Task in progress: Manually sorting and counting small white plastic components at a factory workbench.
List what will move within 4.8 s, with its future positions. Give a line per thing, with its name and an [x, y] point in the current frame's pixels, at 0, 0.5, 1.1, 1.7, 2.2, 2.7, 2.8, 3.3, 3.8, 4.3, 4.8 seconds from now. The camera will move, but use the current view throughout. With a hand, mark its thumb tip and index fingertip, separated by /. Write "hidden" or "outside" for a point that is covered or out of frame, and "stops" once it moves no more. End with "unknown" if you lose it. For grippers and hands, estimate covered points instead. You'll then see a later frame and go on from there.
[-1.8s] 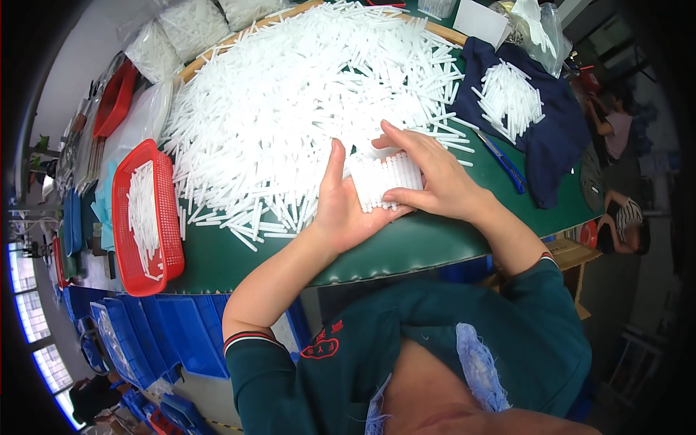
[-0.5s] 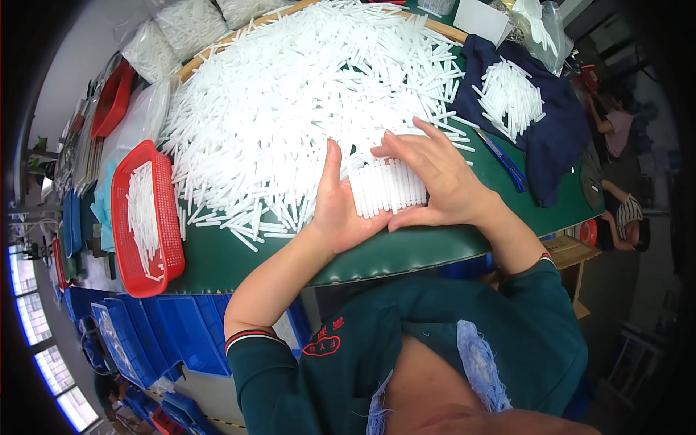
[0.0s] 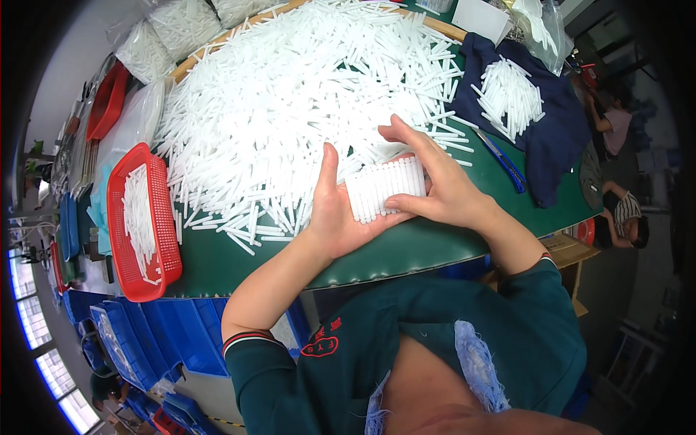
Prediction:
bunch of white plastic tubes: [385, 188] [385, 187] [385, 186] [382, 183] [376, 177] [386, 188] [387, 189] [384, 182] [377, 174] [366, 170] [370, 172]
right hand: [393, 199]/[395, 117] [494, 127]/[487, 77] [487, 120]/[475, 78] [477, 123]/[466, 80] [396, 212]/[401, 118] [386, 219]/[379, 143] [385, 219]/[377, 146] [393, 201]/[386, 165] [422, 156]/[423, 144] [398, 195]/[397, 123] [401, 198]/[397, 124]

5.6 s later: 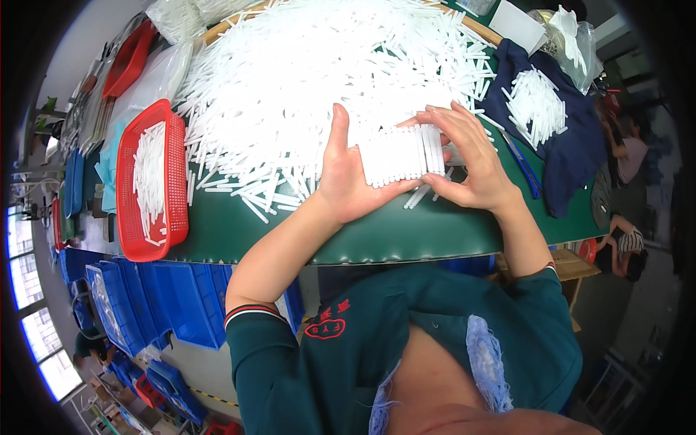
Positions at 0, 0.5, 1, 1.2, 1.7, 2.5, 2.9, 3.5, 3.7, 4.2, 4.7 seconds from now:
bunch of white plastic tubes: [400, 156] [401, 155] [408, 164] [412, 169] [411, 168] [407, 162] [407, 161] [407, 159] [405, 159] stops
left hand: [324, 102]/[424, 116] [323, 105]/[425, 115] [338, 108]/[422, 125] [344, 112]/[426, 126] [341, 111]/[424, 125] [333, 104]/[432, 129] unknown
right hand: [430, 175]/[428, 115] [430, 175]/[429, 114] [419, 190]/[420, 123] [416, 194]/[413, 132] [417, 192]/[416, 131] [484, 147]/[523, 97] [485, 145]/[521, 96] [481, 143]/[510, 95] [479, 143]/[509, 94] [478, 145]/[509, 92] [477, 139]/[507, 93]

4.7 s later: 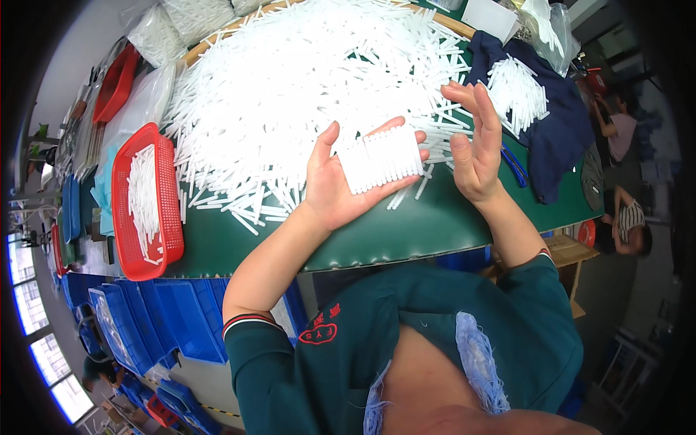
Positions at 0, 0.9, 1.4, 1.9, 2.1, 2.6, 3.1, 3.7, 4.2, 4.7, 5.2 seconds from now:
bunch of white plastic tubes: [380, 159] [133, 193] hidden hidden hidden hidden hidden hidden hidden hidden hidden
bunch of white plastic tubes: hidden hidden hidden hidden hidden hidden [327, 78] [408, 100] [415, 108] [403, 122] [346, 68]
left hand: [332, 118]/[400, 120] [108, 188]/[119, 175] [215, 110]/[181, 103] [316, 96]/[274, 63] [318, 91]/[288, 58] [308, 72]/[306, 59] [344, 50]/[345, 52] [428, 112]/[422, 108] [426, 102]/[420, 102] [422, 108]/[424, 104] [354, 70]/[349, 62]
right hand: [451, 134]/[475, 83] [433, 122]/[452, 73] [424, 126]/[443, 75] [408, 133]/[422, 80] [401, 137]/[413, 85] [395, 143]/[407, 87] [391, 144]/[415, 74] [393, 150]/[409, 70] [399, 141]/[407, 71] [390, 148]/[392, 84] [389, 143]/[403, 77]

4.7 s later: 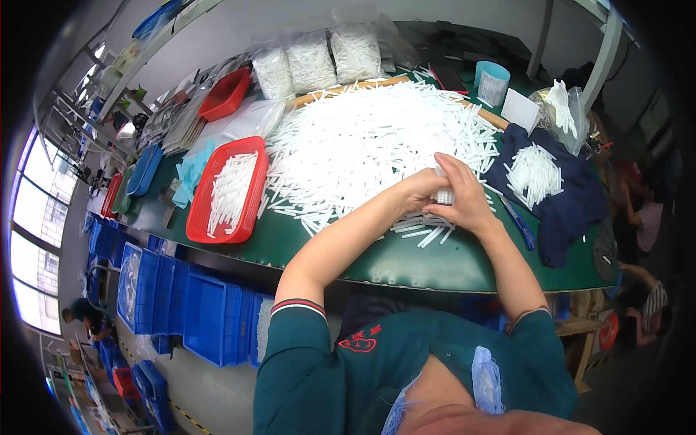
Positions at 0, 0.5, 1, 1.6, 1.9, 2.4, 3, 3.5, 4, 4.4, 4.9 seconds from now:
bunch of white plastic tubes: [444, 188] [412, 143] [385, 153] [412, 177] [417, 196] [424, 214] [428, 216] [426, 214] [427, 221] [432, 216] [430, 212]
left hand: [459, 180]/[463, 180] [417, 146]/[415, 139] [384, 142]/[384, 138] [407, 165]/[422, 163] [397, 164]/[434, 180] [401, 174]/[443, 192] [397, 175]/[443, 190] [395, 175]/[442, 187] [405, 179]/[452, 197] [402, 178]/[450, 189] [398, 173]/[441, 184]
right hand: [431, 205]/[439, 157] [431, 201]/[445, 152] [430, 202]/[446, 154] [431, 209]/[447, 157] [428, 227]/[437, 169] [426, 232]/[430, 178] [429, 224]/[437, 174] [420, 240]/[426, 181] [419, 243]/[417, 203] [428, 230]/[431, 185] [437, 214]/[439, 177]

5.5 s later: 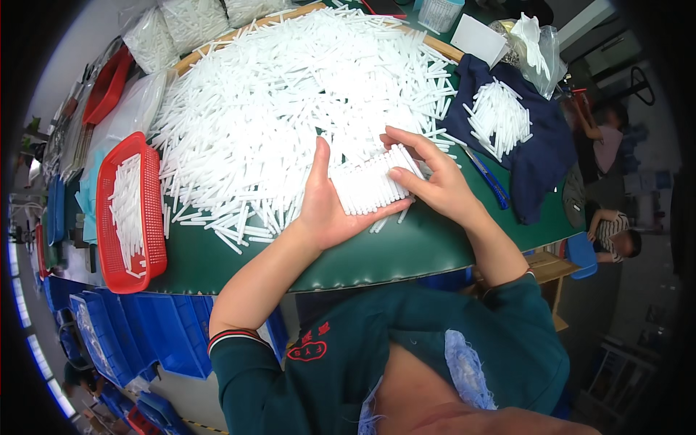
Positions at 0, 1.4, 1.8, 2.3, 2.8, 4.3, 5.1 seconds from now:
right hand: [393, 173]/[387, 133] [400, 200]/[395, 120] [417, 156]/[414, 150] [411, 171]/[413, 166] [419, 160]/[423, 155] [393, 200]/[403, 117] [384, 226]/[381, 140]

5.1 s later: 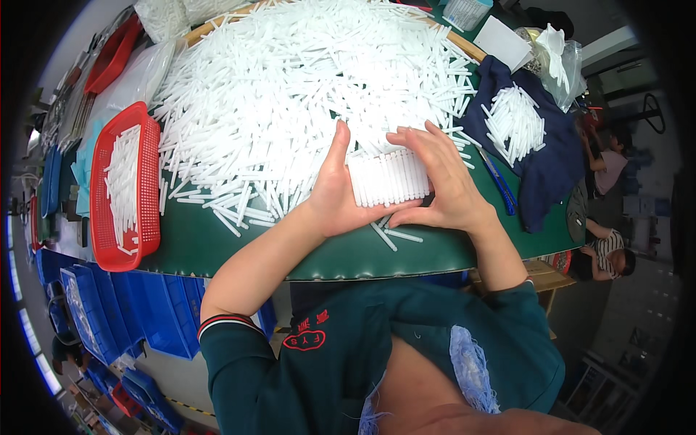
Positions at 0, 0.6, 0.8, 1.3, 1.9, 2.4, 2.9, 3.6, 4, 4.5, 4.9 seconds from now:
bunch of white plastic tubes: [387, 177] [390, 180] [385, 177] [390, 182] [396, 193] [393, 189] [385, 176] [384, 179] [389, 187] [393, 190] [390, 183]
single white plastic tube: hidden hidden hidden hidden [397, 188] [517, 107] hidden hidden hidden hidden hidden
left hand: [337, 120]/[409, 136] [336, 120]/[411, 139] [323, 115]/[417, 137] [317, 120]/[411, 139] [339, 128]/[415, 150] [330, 124]/[425, 163] [315, 115]/[416, 146] [316, 117]/[418, 145] [329, 124]/[415, 144] [334, 128]/[423, 150] [313, 122]/[425, 149]
right hand: [393, 221]/[403, 131] [390, 212]/[405, 135] [413, 191]/[456, 116] [423, 172]/[434, 135] [401, 194]/[398, 174] [524, 105]/[515, 98] [461, 147]/[488, 92] [402, 220]/[415, 127] [395, 205]/[396, 146] [389, 221]/[387, 156] [436, 165]/[459, 117]

